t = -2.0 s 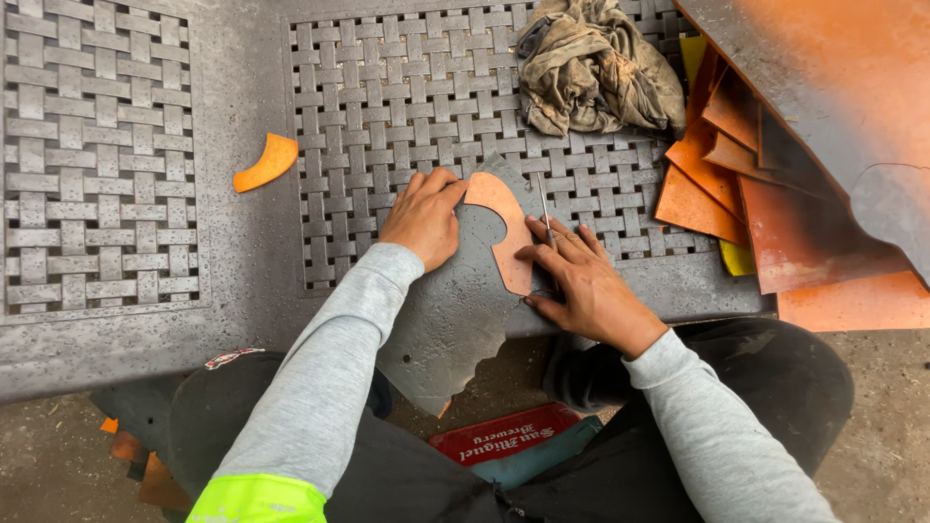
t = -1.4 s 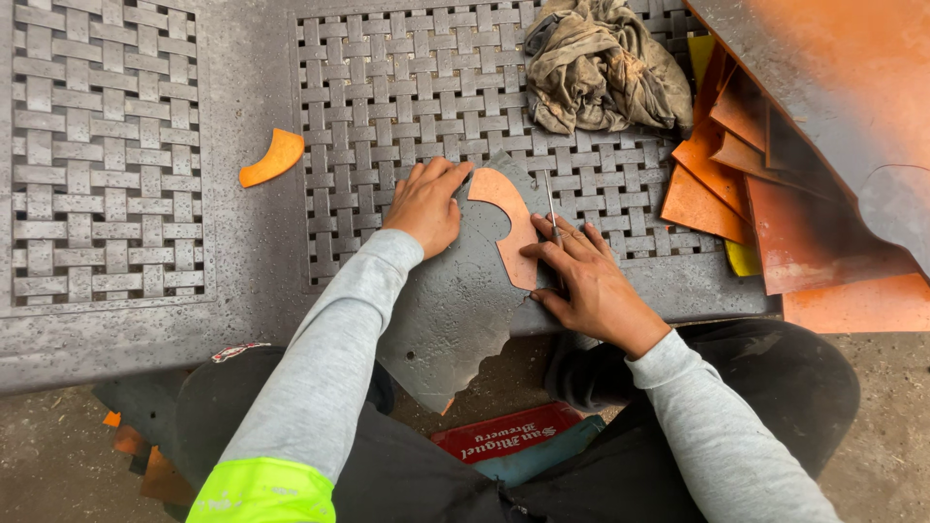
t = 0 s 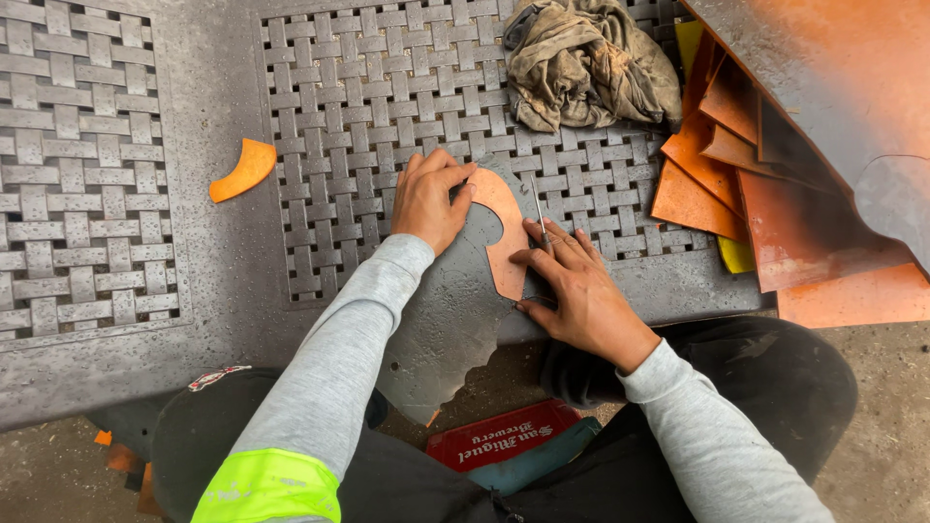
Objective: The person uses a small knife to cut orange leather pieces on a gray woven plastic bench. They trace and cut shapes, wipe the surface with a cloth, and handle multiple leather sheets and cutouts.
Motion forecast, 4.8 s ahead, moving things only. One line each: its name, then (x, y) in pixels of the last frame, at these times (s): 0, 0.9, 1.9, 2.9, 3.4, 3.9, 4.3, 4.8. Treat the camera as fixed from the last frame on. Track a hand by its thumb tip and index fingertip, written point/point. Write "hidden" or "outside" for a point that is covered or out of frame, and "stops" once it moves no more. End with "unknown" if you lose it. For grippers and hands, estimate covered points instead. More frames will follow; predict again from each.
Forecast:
thin knife with wooden handle: (543, 230) (544, 231) (714, 193) (547, 128) (542, 133) (574, 216) (562, 321) (510, 370)
left hand: (471, 188)/(473, 169) (467, 200)/(471, 166) (504, 290)/(499, 206) (510, 292)/(502, 209) (511, 296)/(501, 210) (512, 293)/(504, 207) (513, 291)/(503, 205) (505, 278)/(514, 206)
right hand: (525, 309)/(516, 257) (524, 306)/(517, 256) (684, 188)/(663, 176) (527, 117)/(525, 137) (512, 129)/(523, 150) (549, 203)/(566, 220) (545, 292)/(559, 314) (498, 366)/(499, 344)

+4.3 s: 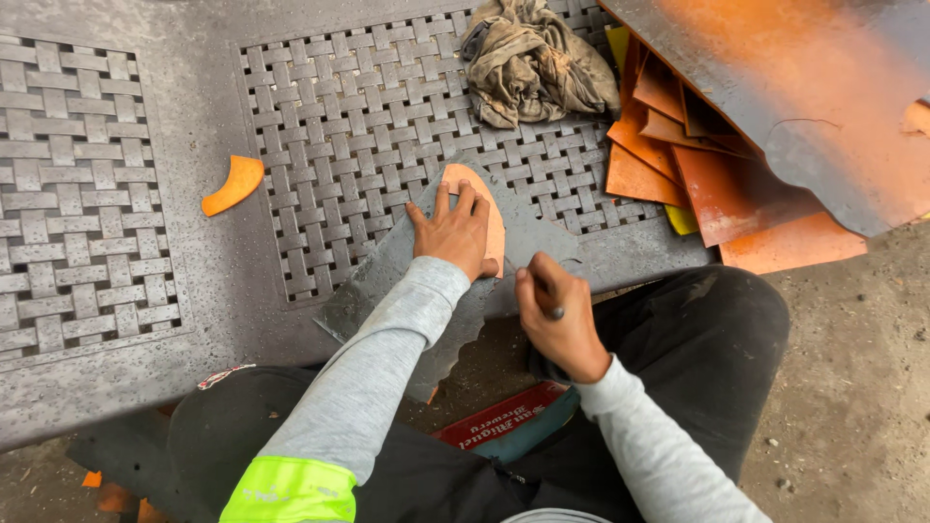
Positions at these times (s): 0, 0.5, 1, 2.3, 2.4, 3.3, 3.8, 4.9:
peach curved template piece: (493, 215) (496, 228) (498, 234) (460, 173) (460, 175) (459, 178) (461, 176) (489, 221)
thin knife with wooden handle: (541, 292) (499, 338) (472, 310) (616, 250) (627, 200) (450, 114) (466, 90) (507, 197)
left hand: (494, 275)/(478, 198) (486, 264)/(488, 199) (481, 245)/(490, 190) (495, 266)/(483, 202) (502, 211)/(486, 192) (513, 197)/(485, 182) (508, 195)/(485, 187) (496, 253)/(442, 163)
right hand: (523, 267)/(538, 286) (487, 335)/(487, 314) (463, 302)/(469, 280) (584, 242)/(577, 230) (592, 190)/(583, 183) (432, 130)/(450, 135) (450, 98)/(460, 103) (489, 199)/(481, 192)

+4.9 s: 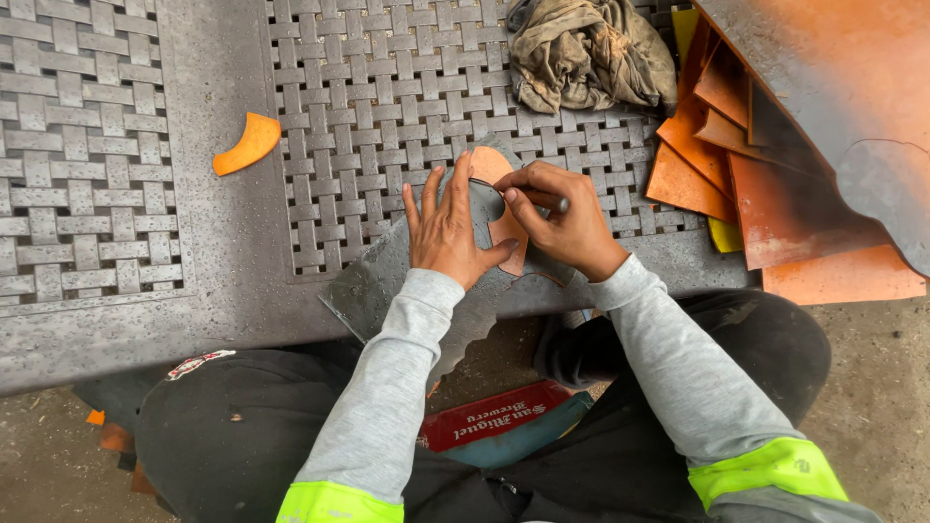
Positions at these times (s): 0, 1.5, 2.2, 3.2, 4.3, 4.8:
peach curved template piece: (507, 218) (492, 163) (509, 197) (368, 243) (590, 235) (621, 229)
gray sheet with jagged edge: (465, 291) (465, 291) (465, 291) (465, 291) (465, 291) (438, 297)
thin knife with wooden handle: (529, 195) (496, 205) (664, 234) (644, 218) (642, 221) (662, 204)
left hand: (511, 252)/(462, 151) (514, 251)/(476, 165) (526, 257)/(504, 231) (377, 309)/(342, 267) (382, 332)/(352, 316) (345, 359)/(365, 334)
right hand: (509, 195)/(502, 188) (471, 204)/(493, 210) (650, 217)/(640, 212) (631, 193)/(624, 189) (608, 222)/(614, 195) (644, 202)/(649, 181)

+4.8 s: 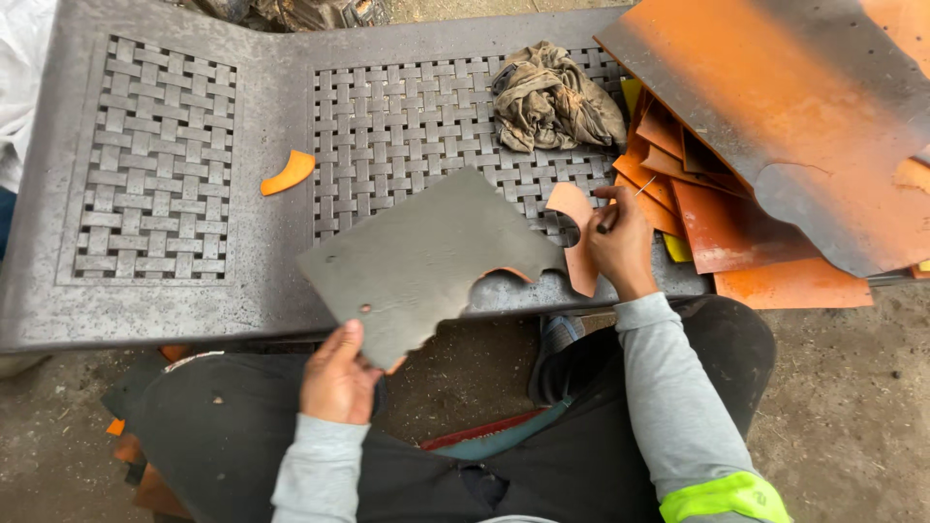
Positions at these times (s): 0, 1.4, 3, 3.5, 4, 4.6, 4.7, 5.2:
peach curved template piece: (581, 235) (569, 251) stops
thin knife with wooden handle: (613, 215) (717, 341) outside (629, 91) (505, 213) (377, 340) (371, 344) (297, 349)
large orange sheet with dark edges: (770, 109) (770, 109) (679, 124) (426, 230) (411, 236) stops
crumpled khaki rag: (555, 103) (555, 103) (555, 103) (555, 103) (555, 103) (546, 97) (543, 101) (517, 48)
left hand: (349, 327)/(367, 313) (367, 335)/(366, 299) (304, 372)/(285, 348) (247, 334)/(248, 324) (309, 330)/(317, 313) (399, 333)/(414, 337) (395, 333)/(410, 339) (323, 336)/(331, 330)
right hand: (598, 214)/(601, 198) (681, 338)/(697, 334) (915, 257)/(910, 213) (597, 91)/(587, 92) (513, 171)/(489, 148) (526, 122)/(563, 55) (537, 126)/(570, 74) (543, 61)/(553, 23)

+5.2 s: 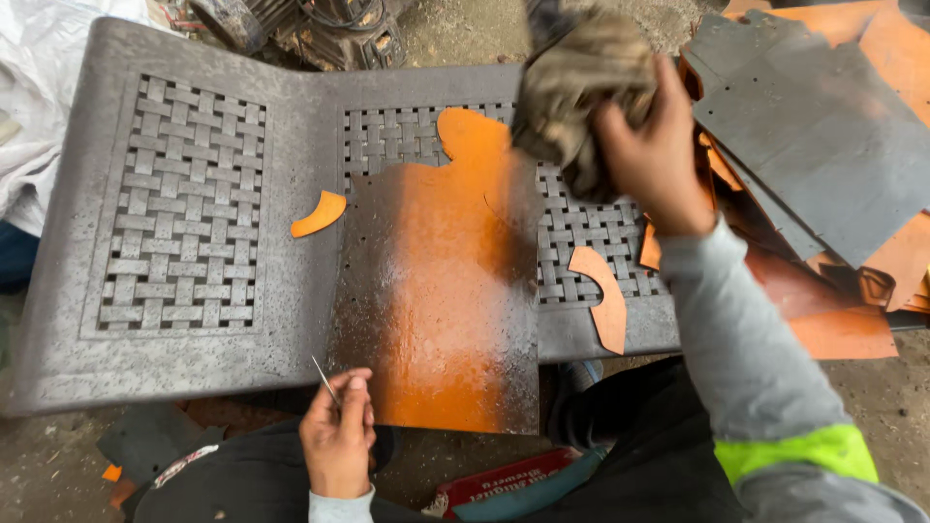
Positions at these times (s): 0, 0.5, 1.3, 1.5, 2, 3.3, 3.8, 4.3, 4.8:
thin knife with wooden handle: (334, 397) (275, 419) (354, 400) (352, 397) (375, 388) (394, 388) (307, 411) (303, 409) (320, 403)
large orange sheet with dark edges: (443, 276) (443, 276) (459, 244) (457, 240) (463, 229) (459, 218) stops
crumpled khaki rag: (584, 99) (431, 363) (440, 337) (437, 340) (495, 210) (431, 120) (367, 374) (469, 275) (437, 183)
left hand: (361, 382)/(368, 375) (300, 390)/(303, 380) (365, 393)/(356, 385) (369, 392)/(356, 389) (400, 386)/(386, 371) (419, 377)/(411, 390) (331, 384)/(337, 383) (329, 385)/(335, 383) (352, 385)/(348, 381)
right hand: (607, 111)/(620, 74) (442, 387)/(434, 344) (454, 372)/(437, 325) (456, 369)/(438, 320) (503, 241)/(499, 196) (435, 125)/(429, 92) (376, 410)/(346, 386) (534, 244)/(554, 201) (408, 216)/(409, 167)

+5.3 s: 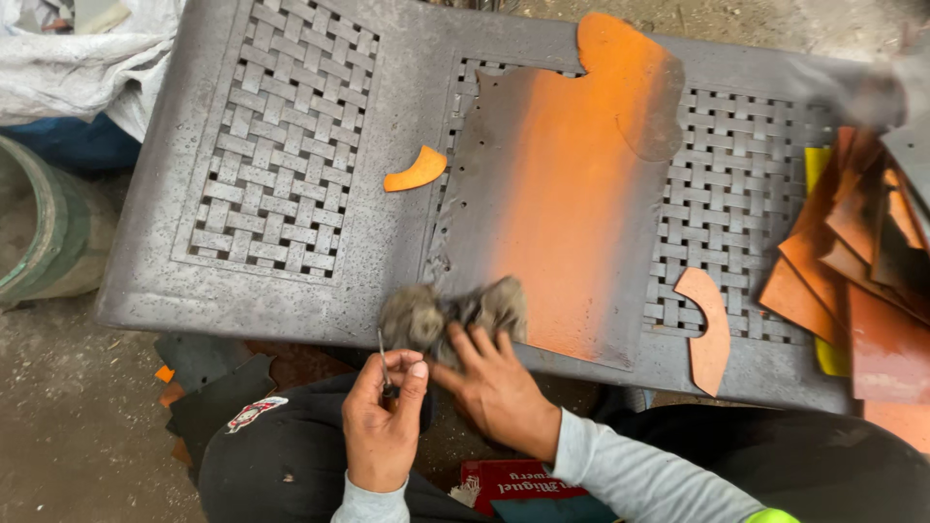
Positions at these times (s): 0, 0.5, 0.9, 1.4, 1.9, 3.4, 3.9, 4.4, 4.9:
thin knife with wooden handle: (387, 382) (392, 389) (413, 389) (442, 391) (454, 388) (453, 391) (452, 381) hidden hidden
crumpled khaki rag: (453, 320) (585, 300) (595, 312) (549, 94) (499, 194) (695, 37) (696, 130) (668, 189) (808, 105)
left hand: (422, 367)/(417, 360) (429, 372)/(422, 365) (448, 377)/(439, 372) (470, 379)/(461, 367) (477, 389)/(470, 375) (467, 395)/(457, 380) (465, 376)/(459, 371) unknown
right hand: (458, 390)/(422, 352) (570, 339)/(564, 288) (576, 352)/(569, 301) (525, 120)/(522, 80) (493, 232)/(478, 192) (675, 59)/(691, 15) (685, 153)/(694, 116) (637, 231)/(634, 197) (671, 237)/(689, 196)

